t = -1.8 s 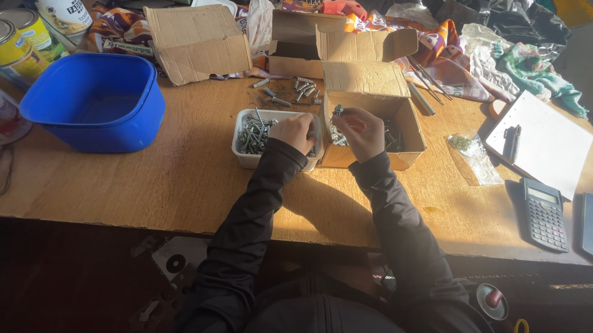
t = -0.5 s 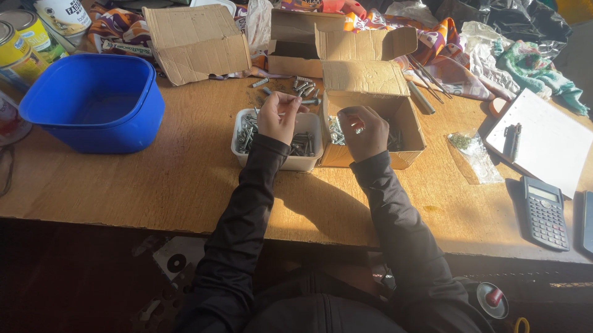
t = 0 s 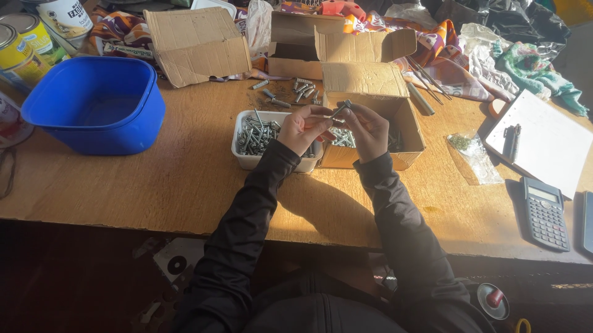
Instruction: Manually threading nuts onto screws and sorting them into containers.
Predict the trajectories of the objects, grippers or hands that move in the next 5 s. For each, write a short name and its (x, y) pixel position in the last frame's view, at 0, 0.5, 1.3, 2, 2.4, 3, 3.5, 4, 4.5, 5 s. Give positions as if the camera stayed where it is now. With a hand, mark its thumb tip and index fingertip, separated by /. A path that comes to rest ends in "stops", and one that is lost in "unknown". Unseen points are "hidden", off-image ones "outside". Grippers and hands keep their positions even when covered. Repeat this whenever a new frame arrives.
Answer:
silver screw with washer: hidden hidden hidden hidden hidden hidden hidden (327, 122) (337, 111) (337, 112)
left hand: (334, 121)/(333, 115) (337, 126)/(345, 122) (339, 131)/(349, 127) (338, 128)/(347, 125) (334, 130)/(334, 117) (312, 143)/(307, 145) (313, 145)/(306, 140) (333, 129)/(324, 123) (337, 124)/(340, 121) (340, 127)/(338, 123)
right hand: (341, 108)/(337, 104) (344, 108)/(340, 105) (348, 109)/(338, 107) (353, 106)/(340, 101) (348, 108)/(348, 101) (344, 130)/(346, 120) (344, 130)/(347, 119) (327, 121)/(329, 114) (333, 116)/(337, 105) (336, 115)/(336, 108)

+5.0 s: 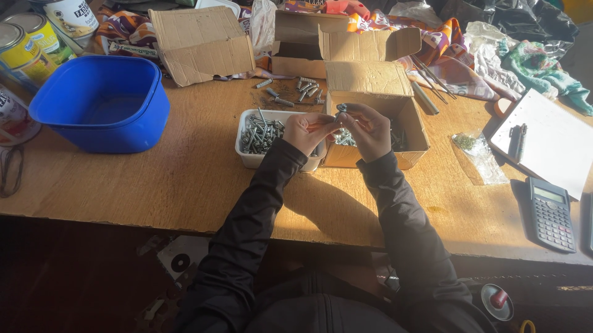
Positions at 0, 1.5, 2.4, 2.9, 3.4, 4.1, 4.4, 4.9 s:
silver screw with washer: hidden hidden (314, 115) (345, 110) (346, 112) (345, 114) (356, 118) hidden
left hand: (343, 126)/(342, 121) (346, 124)/(353, 125) (314, 110)/(310, 108) (340, 126)/(334, 122) (344, 131)/(340, 125) (339, 132)/(336, 124) (299, 138)/(296, 135) (302, 139)/(301, 139)
right hand: (339, 114)/(339, 107) (339, 115)/(339, 118) (342, 120)/(345, 119) (346, 110)/(342, 111) (348, 109)/(345, 109) (336, 115)/(335, 113) (355, 122)/(364, 110) (352, 118)/(357, 112)

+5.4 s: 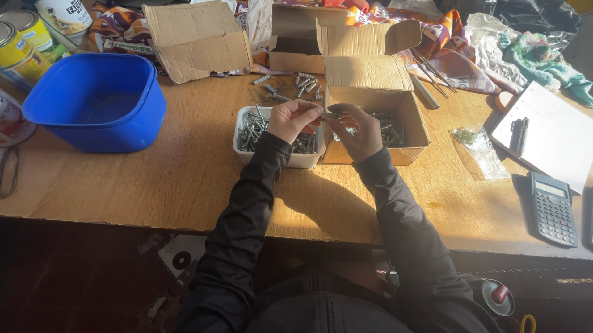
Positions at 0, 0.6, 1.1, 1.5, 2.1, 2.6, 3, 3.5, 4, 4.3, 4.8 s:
silver screw with washer: (328, 115) (343, 108) (342, 108) (347, 104) (346, 103) (347, 104) (346, 104) (347, 104) hidden hidden hidden
silver screw with washer: hidden hidden hidden hidden hidden hidden hidden hidden (319, 113) (328, 110) (337, 110)
left hand: (322, 111)/(320, 108) (339, 125)/(340, 120) (339, 123)/(340, 118) (311, 122)/(308, 123) (291, 136)/(292, 137) (290, 139)/(294, 139) (290, 139)/(293, 140) (296, 130)/(299, 126) (320, 114)/(316, 109) (322, 105)/(315, 101) (336, 122)/(335, 116)
right hand: (326, 120)/(330, 108) (337, 109)/(338, 102) (333, 112)/(334, 105) (337, 109)/(339, 109) (337, 110)/(338, 109) (336, 109)/(338, 110) (336, 110)/(338, 109) (337, 110)/(339, 109) (355, 111)/(361, 101) (326, 121)/(331, 112) (336, 111)/(337, 108)

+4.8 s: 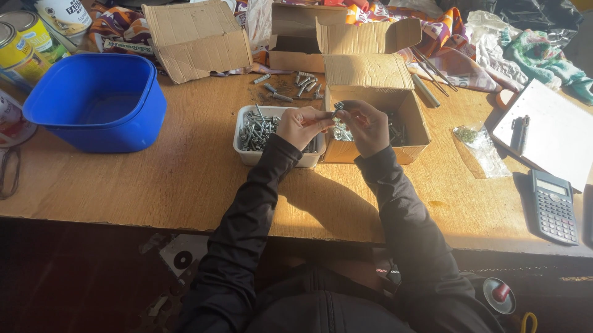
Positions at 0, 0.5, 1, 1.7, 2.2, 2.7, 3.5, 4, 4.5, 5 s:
silver screw with washer: hidden hidden hidden hidden hidden hidden hidden (306, 108) (323, 120) (343, 102)
left hand: (336, 121)/(335, 116) (337, 122)/(338, 116) (340, 122)/(341, 115) (343, 123)/(342, 114) (292, 133)/(289, 133) (295, 137)/(299, 140) (297, 139)/(296, 141) (311, 112)/(309, 102) (331, 113)/(323, 99) (342, 125)/(342, 121)
right hand: (337, 111)/(338, 107) (337, 111)/(335, 109) (339, 111)/(336, 106) (337, 112)/(336, 107) (339, 110)/(343, 109) (347, 111)/(355, 111) (346, 112)/(350, 112) (336, 115)/(343, 114) (320, 126)/(323, 120) (335, 109)/(335, 108)

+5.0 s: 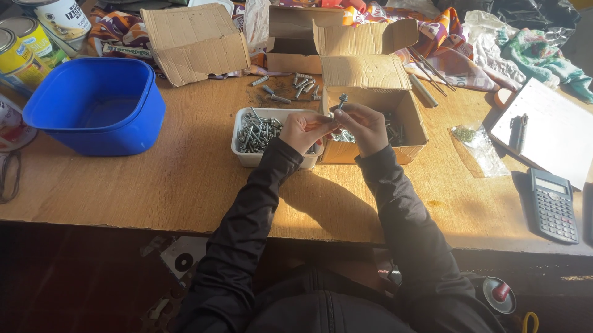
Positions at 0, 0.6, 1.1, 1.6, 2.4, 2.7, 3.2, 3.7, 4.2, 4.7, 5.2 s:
left hand: (340, 126)/(340, 122) (340, 126)/(339, 120) (296, 141)/(293, 132) (298, 129)/(298, 128) (336, 126)/(331, 117) (339, 126)/(339, 121) (338, 127)/(341, 126) (302, 138)/(299, 131) (293, 144)/(296, 146) (297, 140)/(302, 138) (322, 107)/(313, 101)
right hand: (333, 110)/(333, 109) (334, 111)/(337, 105) (342, 119)/(346, 117) (338, 117)/(343, 119) (339, 107)/(342, 105) (339, 107)/(341, 107) (335, 110)/(341, 111) (349, 111)/(352, 108) (343, 114)/(347, 115) (344, 114)/(345, 115) (315, 138)/(314, 126)

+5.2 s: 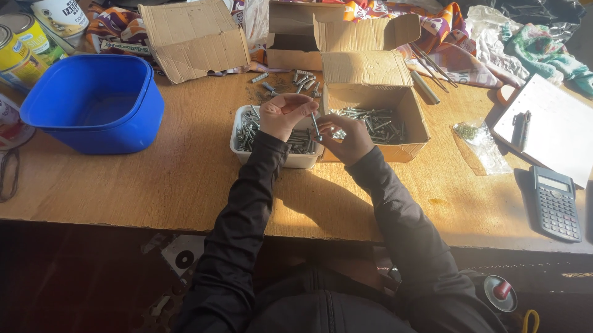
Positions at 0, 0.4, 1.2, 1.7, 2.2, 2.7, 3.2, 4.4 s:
silver screw with washer: (316, 127) (319, 126) (343, 106) (343, 102) hidden hidden hidden hidden
silver screw with washer: hidden hidden hidden hidden hidden hidden (313, 108) (340, 108)
left hand: (322, 104)/(313, 98) (322, 105)/(315, 100) (340, 129)/(336, 125) (306, 125)/(304, 119) (289, 140)/(291, 139) (295, 140)/(292, 141) (315, 109)/(311, 103) (342, 122)/(342, 117)
right hand: (314, 135)/(313, 123) (321, 124)/(321, 109) (341, 106)/(336, 103) (341, 103)/(339, 102) (340, 116)/(344, 112) (345, 117)/(346, 112) (338, 116)/(338, 111) (336, 109)/(334, 103)

